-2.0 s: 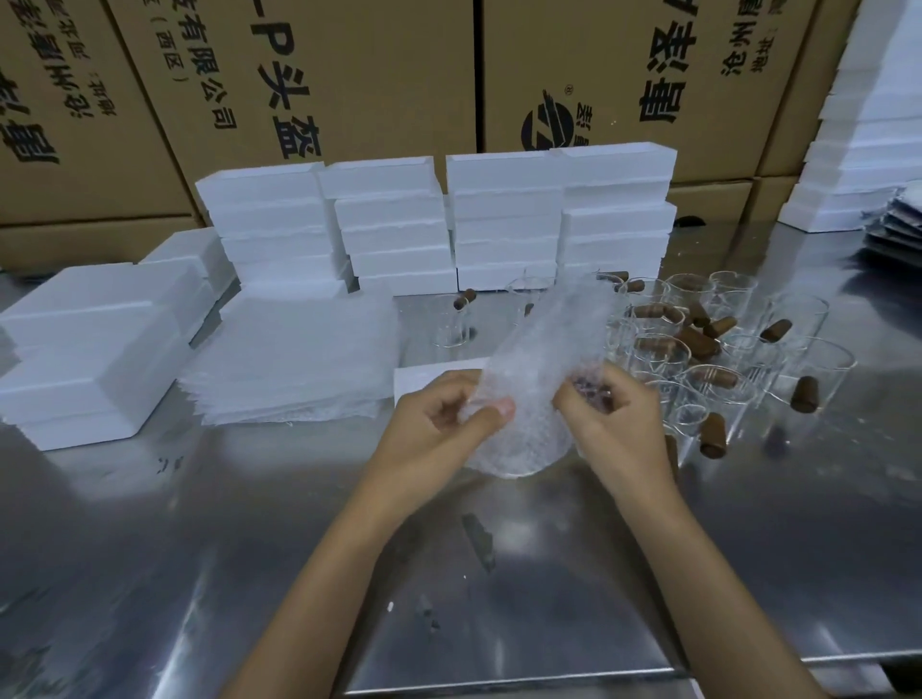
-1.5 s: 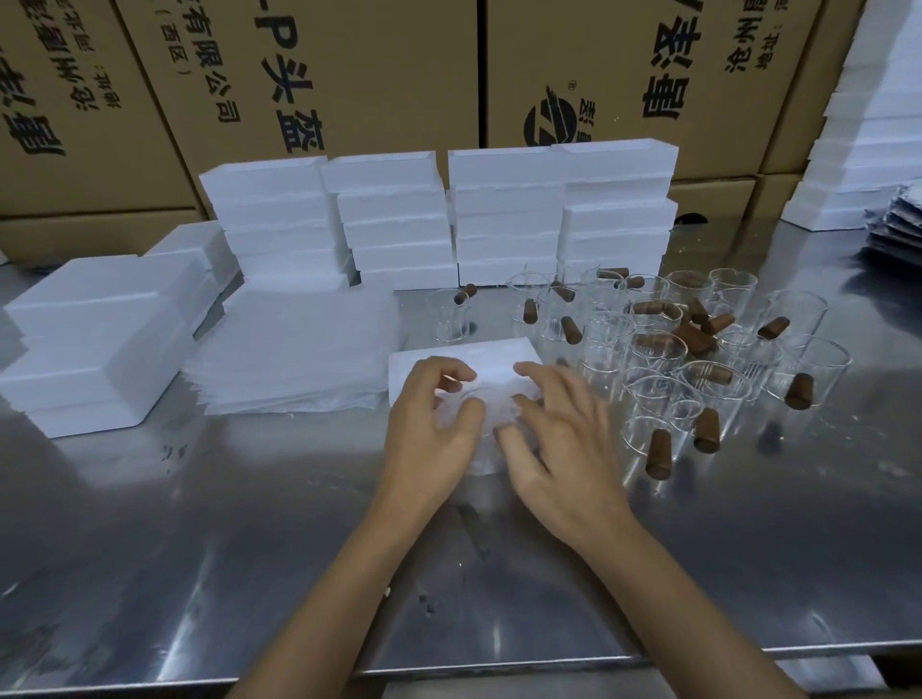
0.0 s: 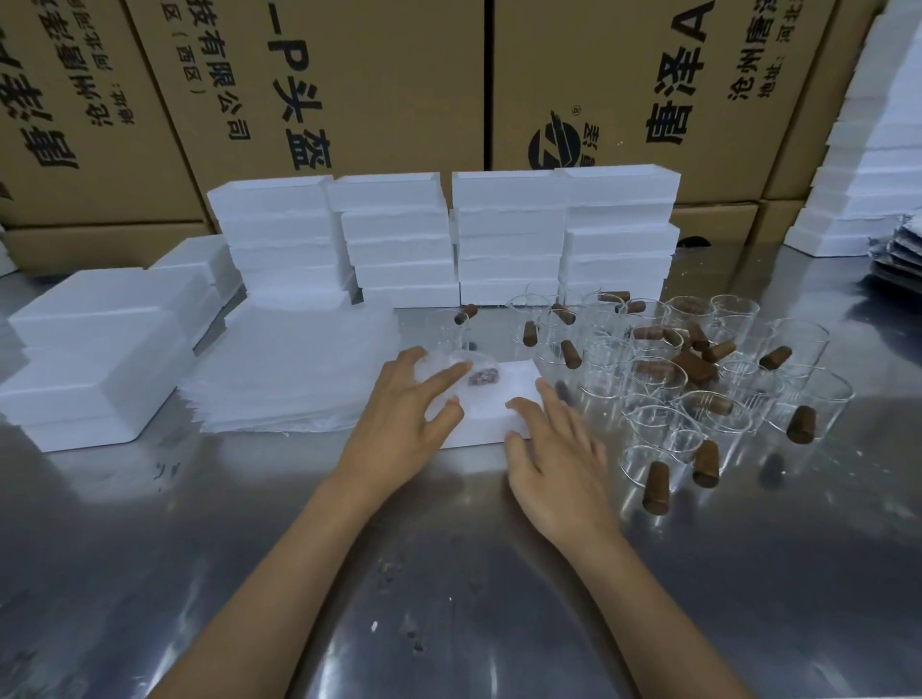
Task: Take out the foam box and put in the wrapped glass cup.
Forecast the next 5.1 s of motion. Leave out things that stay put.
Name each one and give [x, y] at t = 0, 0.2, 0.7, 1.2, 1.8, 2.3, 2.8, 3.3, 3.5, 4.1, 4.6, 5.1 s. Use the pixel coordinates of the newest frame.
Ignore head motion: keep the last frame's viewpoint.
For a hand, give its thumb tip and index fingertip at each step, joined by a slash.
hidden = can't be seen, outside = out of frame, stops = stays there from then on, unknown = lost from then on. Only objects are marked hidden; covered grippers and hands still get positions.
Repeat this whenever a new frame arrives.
white foam box base: [483, 411] [483, 413] [478, 402] [466, 417] [466, 417] [466, 417] [466, 417] [466, 417] [466, 417] [498, 440] [509, 452] [357, 489]
white foam box lid: [386, 192] [386, 192] [386, 192] [407, 190] [407, 121] [462, 333] [472, 348] [474, 373] [475, 374] [499, 382] [500, 388] [370, 424]
left hand: [455, 397]/[468, 361] [451, 393]/[466, 355] [464, 353]/[463, 331] [408, 222]/[396, 168] [416, 149]/[385, 106] [423, 301]/[430, 297] [427, 328]/[400, 328] [418, 353]/[396, 343] [416, 358]/[406, 334] [452, 372]/[435, 355] [462, 395]/[480, 383] [505, 448]/[457, 399]
right hand: [512, 431]/[505, 397] [501, 435]/[507, 404] [485, 411]/[508, 406] [500, 387]/[508, 387] [505, 382]/[513, 397] [538, 361]/[538, 350] [530, 368]/[540, 346] [521, 376]/[534, 353] [521, 377]/[536, 353] [567, 375]/[577, 361] [565, 379]/[556, 380] [533, 383]/[492, 426]

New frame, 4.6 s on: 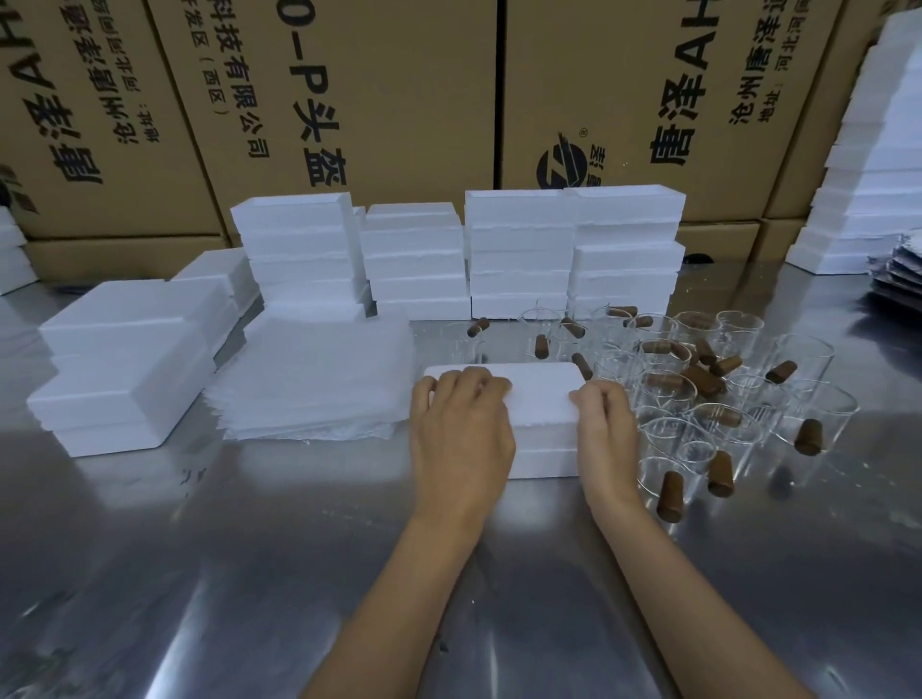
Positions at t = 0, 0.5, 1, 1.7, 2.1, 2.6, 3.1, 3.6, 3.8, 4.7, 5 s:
white foam box base: [526, 461] [381, 494] [219, 512] [22, 495] [105, 473] stops
white foam box lid: [516, 399] [386, 438] [210, 455] [4, 443] [89, 415] stops
closed white foam box: [121, 389] [121, 389] [121, 389] [64, 371] [109, 349] stops
white foam box base: [305, 314] [305, 314] [305, 314] [305, 314] [305, 314] [316, 314] [314, 311] [332, 247] [380, 249] [501, 418] [487, 422]
left hand: [482, 405]/[498, 393] [524, 456]/[477, 408] [346, 469]/[321, 402] [159, 467]/[125, 407] [196, 376]/[181, 339] [360, 317]/[323, 302] [355, 322]/[323, 301] [336, 233]/[317, 199] [320, 211]/[324, 207] [404, 302]/[417, 302] [381, 347]/[374, 343]
right hand: [580, 391]/[571, 391] [550, 393]/[509, 435] [560, 394]/[517, 429] [550, 398]/[515, 435] [524, 423]/[506, 442] [494, 387]/[493, 413] [494, 389]/[490, 411] [503, 385]/[493, 404] [521, 376]/[506, 382] [560, 381]/[556, 378] [542, 375]/[539, 361]

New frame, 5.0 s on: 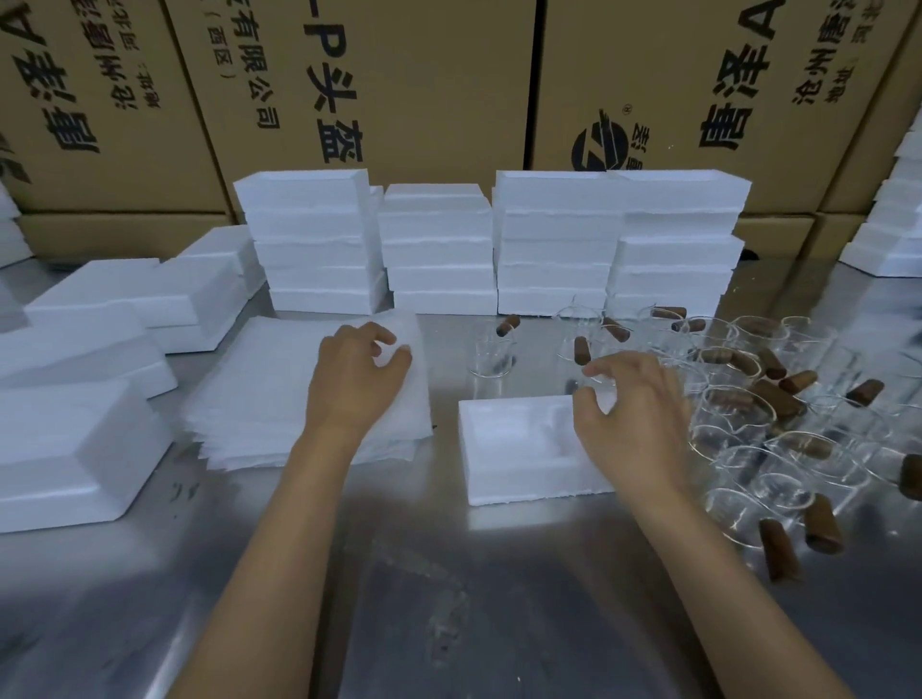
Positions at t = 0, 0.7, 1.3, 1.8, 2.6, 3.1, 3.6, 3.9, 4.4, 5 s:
bubble wrap sheet: [303, 382] [323, 363] [405, 338] [460, 318] [529, 371] [526, 386] [503, 331] [511, 294] [602, 349] [577, 417]
glass cup with wooden handle: [491, 350] [497, 351] [481, 285] [500, 356] [499, 370] [483, 356] [460, 322] [458, 306] [566, 393] [557, 439]
left hand: [403, 347]/[394, 342] [365, 349]/[381, 351] [399, 321]/[426, 326] [502, 339]/[523, 336] [462, 314]/[447, 283] [509, 394]/[505, 357] [479, 325]/[480, 310] [477, 312]/[471, 298] [571, 392]/[564, 364] [548, 487]/[559, 421]
right hand: [591, 388]/[587, 371] [522, 342]/[509, 325] [504, 330]/[508, 322] [521, 364]/[519, 384] [540, 362]/[511, 358] [527, 421]/[525, 419] [592, 338]/[587, 322] [512, 365]/[507, 363] [624, 338]/[610, 374] [591, 446]/[646, 412]

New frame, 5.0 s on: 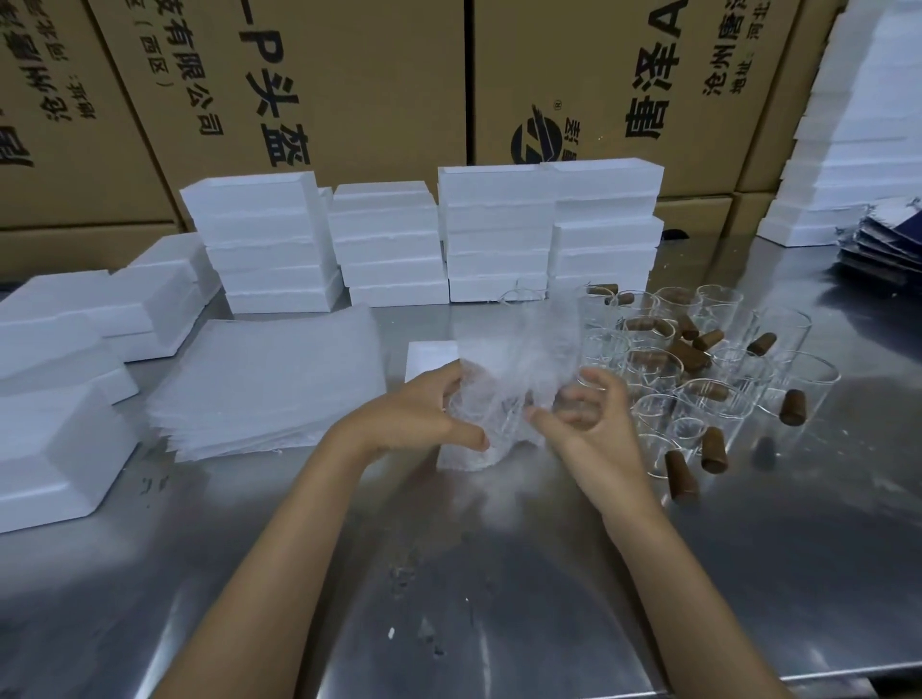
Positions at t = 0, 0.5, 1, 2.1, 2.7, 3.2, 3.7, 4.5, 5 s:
white foam box base: [454, 360] [454, 360] [454, 360] [454, 360] [454, 360] [469, 372] stops
bubble wrap sheet: [511, 382] [502, 398] [478, 424] [499, 426] [462, 352] [458, 351] [451, 343] stops
glass cup with wooden handle: [497, 404] [491, 412] [478, 421] [495, 421] [462, 352] [458, 352] [458, 343] stops
white foam box lid: [383, 223] [383, 223] [383, 223] [383, 223] [383, 223] [383, 223] [398, 216] [396, 223] [485, 301]
left hand: [489, 443]/[498, 388] [491, 416]/[467, 406] [471, 401]/[492, 394] [502, 436]/[472, 401] [452, 366]/[451, 345] [454, 362]/[445, 335] [394, 221]/[373, 181] [383, 237]/[361, 203] [468, 334]/[449, 286]
right hand: [526, 406]/[572, 373] [553, 398]/[540, 385] [516, 430]/[502, 427] [553, 399]/[549, 378] [549, 399]/[545, 380] [489, 367]/[497, 333] [484, 357]/[489, 329] [483, 360]/[493, 325] [551, 339]/[546, 311]

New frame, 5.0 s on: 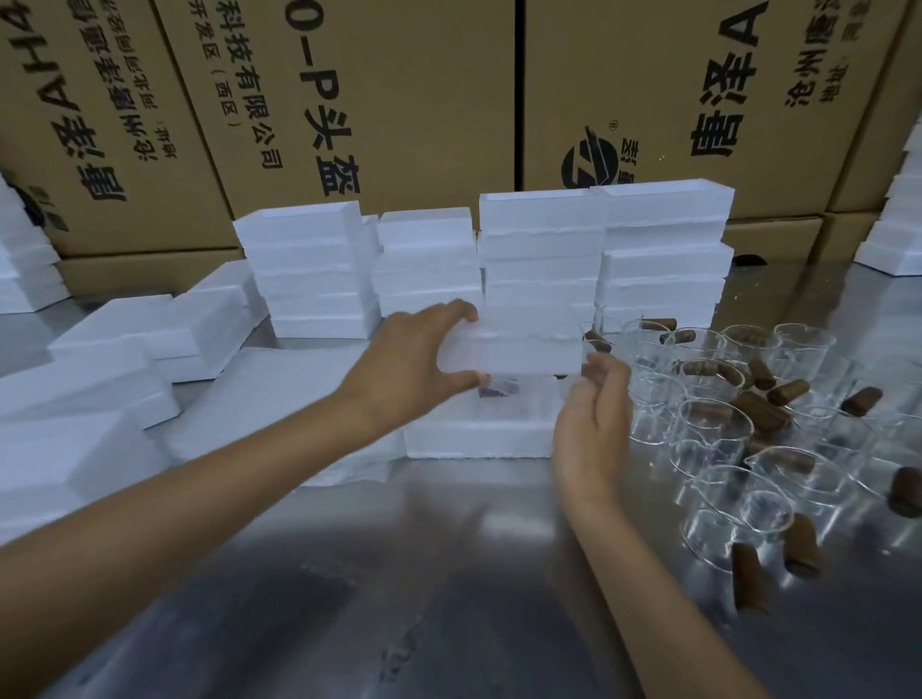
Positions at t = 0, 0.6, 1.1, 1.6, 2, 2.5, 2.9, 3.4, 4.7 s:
white foam box base: [483, 429] [483, 429] [483, 429] [494, 435] [488, 434] [501, 444] [495, 398] [296, 315] [161, 311]
white foam box lid: [511, 342] [501, 374] [493, 387] [491, 380] [489, 379] [498, 382] [489, 325] [286, 251] [154, 274]
left hand: [491, 377]/[474, 323] [468, 405]/[465, 343] [456, 415]/[471, 355] [447, 417]/[468, 357] [448, 415]/[468, 361] [447, 429]/[471, 370] [448, 403]/[466, 299] [291, 342]/[278, 241] [311, 284]/[310, 251]
right hand: [586, 386]/[583, 353] [568, 370]/[563, 342] [563, 374]/[566, 375] [558, 377]/[560, 361] [556, 374]/[551, 372] [554, 362]/[566, 375] [538, 308]/[554, 321] [466, 323]/[465, 331] [484, 382]/[482, 374]

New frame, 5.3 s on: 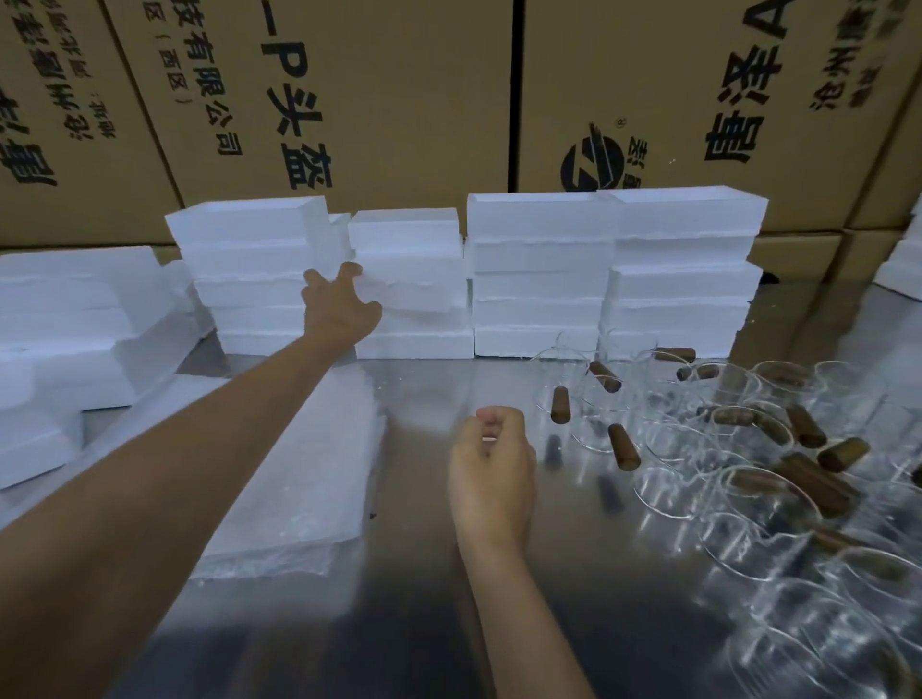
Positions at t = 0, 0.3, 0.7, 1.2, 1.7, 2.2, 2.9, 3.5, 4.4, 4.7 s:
white foam box base: [408, 282] [408, 289] [409, 277] [372, 274] [468, 571] [499, 620] outside stops
glass cup with wooden handle: [599, 417] [599, 417] [599, 417] [599, 417] [599, 417] [599, 417] [596, 427] [596, 426] [452, 398] [459, 417]
bubble wrap sheet: [295, 468] [295, 468] [295, 468] [295, 468] [295, 468] [295, 468] [295, 468] [224, 457] [392, 411] [364, 388]
left hand: [372, 304]/[356, 273] [375, 320]/[351, 274] [374, 302]/[374, 271] [335, 261]/[353, 196] [451, 445]/[470, 424] [478, 451]/[506, 435] [225, 365]/[243, 335] [316, 422]/[303, 407] [352, 374]/[373, 389] [432, 391]/[446, 404]
right hand: [479, 421]/[474, 410] [480, 420]/[475, 409] [482, 419]/[477, 407] [491, 424]/[484, 420] [620, 455]/[573, 464] [635, 473]/[631, 456] [612, 451]/[605, 482] [623, 452]/[619, 485] [511, 438]/[495, 431] [504, 449]/[502, 453]

